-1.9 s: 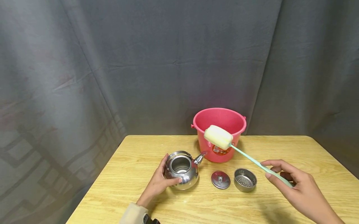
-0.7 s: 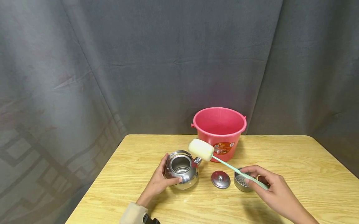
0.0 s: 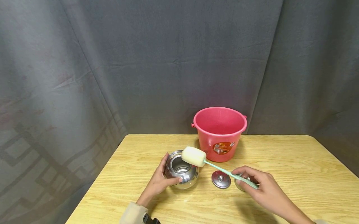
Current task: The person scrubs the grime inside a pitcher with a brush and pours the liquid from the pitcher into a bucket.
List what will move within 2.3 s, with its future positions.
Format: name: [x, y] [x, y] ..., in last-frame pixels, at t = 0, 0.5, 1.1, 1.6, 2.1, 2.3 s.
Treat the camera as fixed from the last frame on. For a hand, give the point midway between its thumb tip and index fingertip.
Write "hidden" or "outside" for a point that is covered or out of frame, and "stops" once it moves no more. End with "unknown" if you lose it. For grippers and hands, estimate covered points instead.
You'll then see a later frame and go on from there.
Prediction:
sponge brush with green handle: [216, 167] [212, 167] [210, 167] [206, 169] [205, 168] [204, 167]
right hand: [238, 181] [233, 180] [231, 179] [227, 179] [225, 176] [224, 174]

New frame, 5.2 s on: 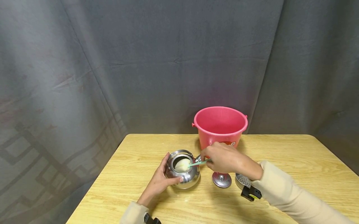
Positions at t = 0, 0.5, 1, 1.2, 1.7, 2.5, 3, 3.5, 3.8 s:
right hand: [208, 166] [208, 166] [205, 167] [205, 167] [203, 168] [202, 167] [201, 166] stops

